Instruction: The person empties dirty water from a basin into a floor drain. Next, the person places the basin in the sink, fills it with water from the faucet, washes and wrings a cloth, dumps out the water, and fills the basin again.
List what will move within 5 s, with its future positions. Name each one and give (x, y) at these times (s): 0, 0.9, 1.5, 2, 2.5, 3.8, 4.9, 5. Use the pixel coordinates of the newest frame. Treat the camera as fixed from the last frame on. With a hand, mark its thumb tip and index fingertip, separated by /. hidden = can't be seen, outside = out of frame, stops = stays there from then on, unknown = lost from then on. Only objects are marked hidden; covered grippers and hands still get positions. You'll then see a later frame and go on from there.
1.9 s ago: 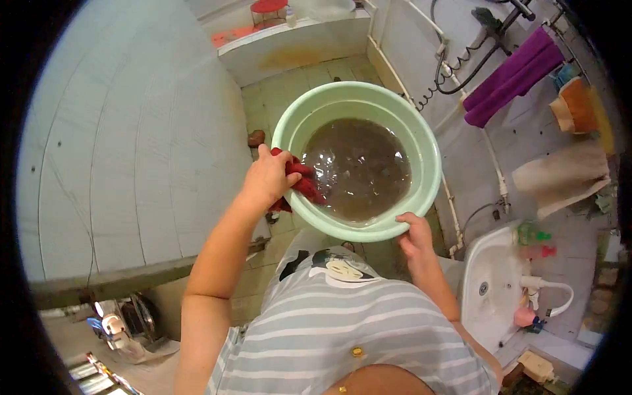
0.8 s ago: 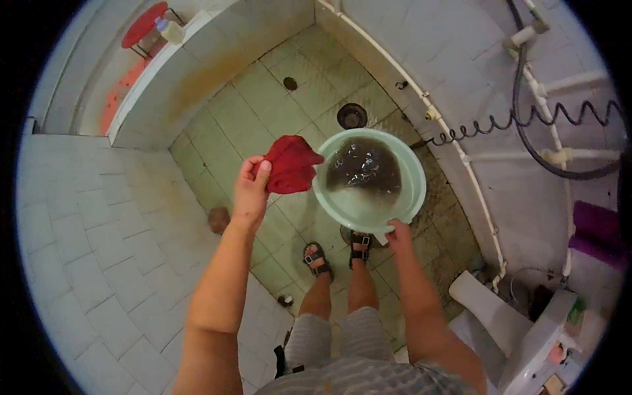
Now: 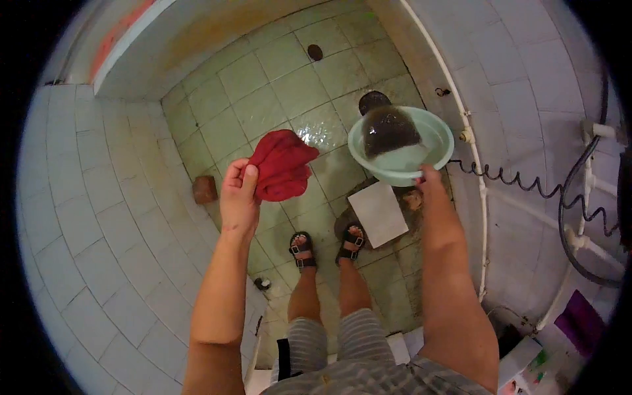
light green plastic basin: (401, 145) (413, 113) (435, 87) (461, 345) hidden outside stops
red cloth: (281, 164) (261, 195) (219, 243) outside (420, 275) stops
left hand: (250, 166)/(254, 160) (233, 203)/(235, 198) (188, 246)/(193, 235) outside unknown
right hand: (421, 165)/(421, 168) (436, 115)/(451, 104) (456, 119)/(456, 85) (445, 384)/(452, 366) unknown

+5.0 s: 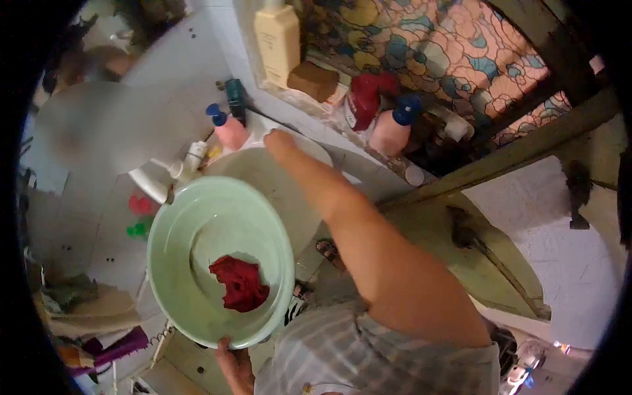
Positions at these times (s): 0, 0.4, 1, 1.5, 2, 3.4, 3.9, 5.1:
light green plastic basin: (220, 262) (223, 254) (228, 245) (221, 251) (220, 251) (219, 249) (217, 251) (253, 230)
left hand: (225, 337)/(222, 326) (219, 329)/(217, 318) (213, 303)/(217, 296) (207, 302)/(217, 297) (207, 304)/(216, 296) (214, 306)/(217, 297) (228, 313)/(225, 302) (228, 293)/(234, 285)
right hand: (271, 144)/(271, 142) (274, 146)/(275, 145) (363, 175)/(361, 171) (453, 111)/(455, 97) (438, 124)/(443, 117) (196, 148)/(198, 136) (207, 143)/(209, 140) (209, 197)/(208, 202)

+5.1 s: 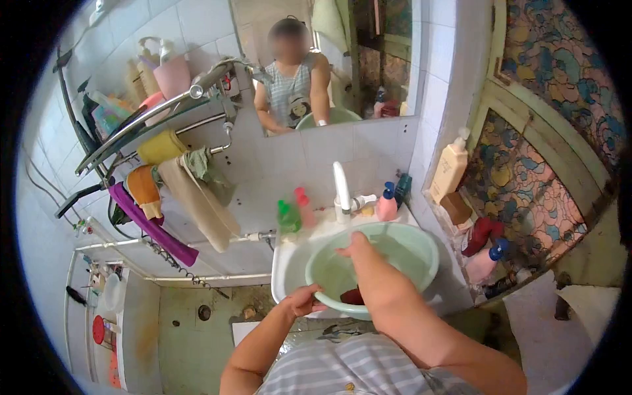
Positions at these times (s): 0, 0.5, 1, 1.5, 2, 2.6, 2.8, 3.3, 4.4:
light green plastic basin: (372, 267) (355, 262) (349, 266) (353, 264) (354, 266) (345, 264) (350, 276) (351, 276) (345, 281)
red cloth: (352, 296) (352, 296) (352, 296) (361, 296) (366, 247) (344, 303) (401, 301) (330, 249) (301, 277)
left hand: (323, 288)/(328, 289) (310, 289)/(315, 288) (311, 294)/(316, 293) (318, 295)/(321, 292) (323, 298)/(325, 295) (315, 299)/(318, 297) (311, 300)/(311, 293) (310, 294)/(312, 288) (301, 294)/(302, 288)
right hand: (353, 232)/(347, 235) (340, 251)/(349, 248) (347, 245)/(354, 249) (356, 303)/(347, 290) (371, 236)/(382, 235) (348, 304)/(338, 306) (398, 304)/(395, 308) (338, 267)/(332, 266) (306, 282)/(298, 274)

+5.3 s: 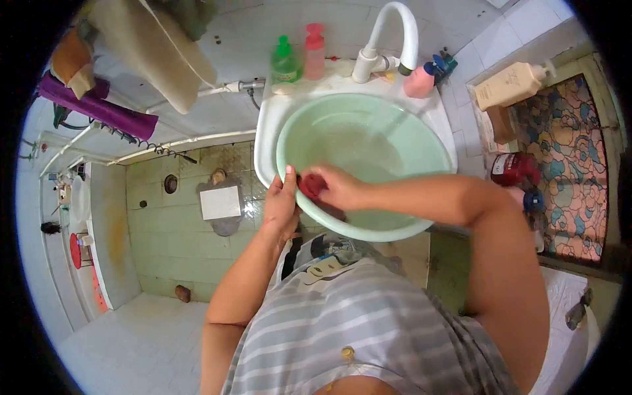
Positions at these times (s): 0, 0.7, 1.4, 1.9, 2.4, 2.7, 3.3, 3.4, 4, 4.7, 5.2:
light green plastic basin: (363, 167) (362, 161) (362, 162) (358, 164) (349, 132) (358, 125) (346, 113) (349, 113) (364, 134) (354, 126) (354, 126)
red cloth: (313, 186) (312, 186) (342, 128) (362, 214) (378, 149) (373, 150) (366, 142) (367, 140) (348, 138) (355, 140) (361, 152)
left hand: (290, 168)/(298, 166) (294, 166)/(299, 166) (304, 185)/(304, 173) (285, 170)/(285, 160) (322, 79)/(314, 77) (380, 63)/(364, 63) (399, 53)/(379, 50) (392, 51)/(373, 47) (290, 136)/(293, 126) (344, 153)/(344, 140) (350, 155)/(348, 146)
right hand: (316, 195)/(303, 183) (313, 192)/(296, 186) (342, 141)/(336, 123) (361, 220)/(350, 226) (370, 145)/(375, 149) (372, 137)/(371, 141) (373, 128)/(369, 128) (378, 126)/(374, 124) (376, 131)/(378, 121) (364, 148)/(366, 149) (377, 134)/(374, 135)

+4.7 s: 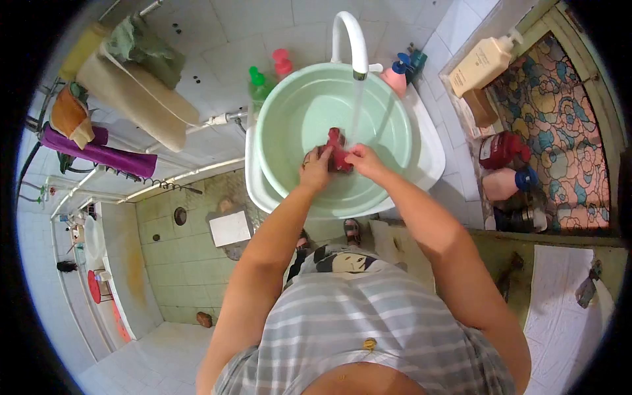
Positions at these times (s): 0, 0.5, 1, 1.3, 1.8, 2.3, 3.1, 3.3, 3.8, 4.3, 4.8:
red cloth: (337, 152) (341, 162) (345, 164) (338, 168) (333, 173) (308, 169) (314, 181) (328, 159) (329, 168) (334, 162) (329, 168)
left hand: (327, 166)/(326, 154) (328, 167)/(325, 160) (307, 172)/(311, 160) (294, 155)/(302, 149) (318, 171)/(311, 161) (307, 159)/(314, 158) (300, 153)/(317, 152) (307, 154)/(323, 151) (311, 153)/(310, 159) (305, 160)/(321, 161) (310, 156)/(306, 155)
right hand: (345, 158)/(348, 158) (353, 143)/(351, 144) (369, 152)/(362, 139) (383, 165)/(383, 157) (346, 174)/(344, 167) (308, 173)/(312, 172) (313, 194)/(319, 186) (308, 184)/(314, 184) (352, 167)/(357, 161) (310, 182)/(312, 180) (354, 163)/(359, 164)

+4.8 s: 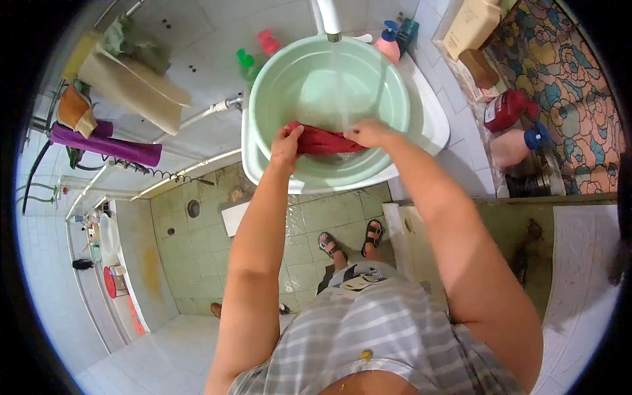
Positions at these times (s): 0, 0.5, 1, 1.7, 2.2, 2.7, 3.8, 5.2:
red cloth: (324, 140) (333, 131) (331, 144) (324, 141) (331, 144) (315, 139) (307, 148) (310, 134)
left hand: (300, 127)/(298, 128) (295, 141)/(293, 132) (295, 147)/(291, 140) (307, 128)/(324, 127) (313, 128)/(327, 130) (294, 132)/(318, 128) (298, 130)/(315, 128) (294, 124)/(310, 121)
right hand: (348, 134)/(356, 135) (368, 117)/(363, 115) (368, 133)/(363, 135) (329, 136)/(316, 128) (339, 125)/(339, 126) (317, 147)/(314, 142) (314, 152)/(303, 155) (315, 108)/(309, 112)

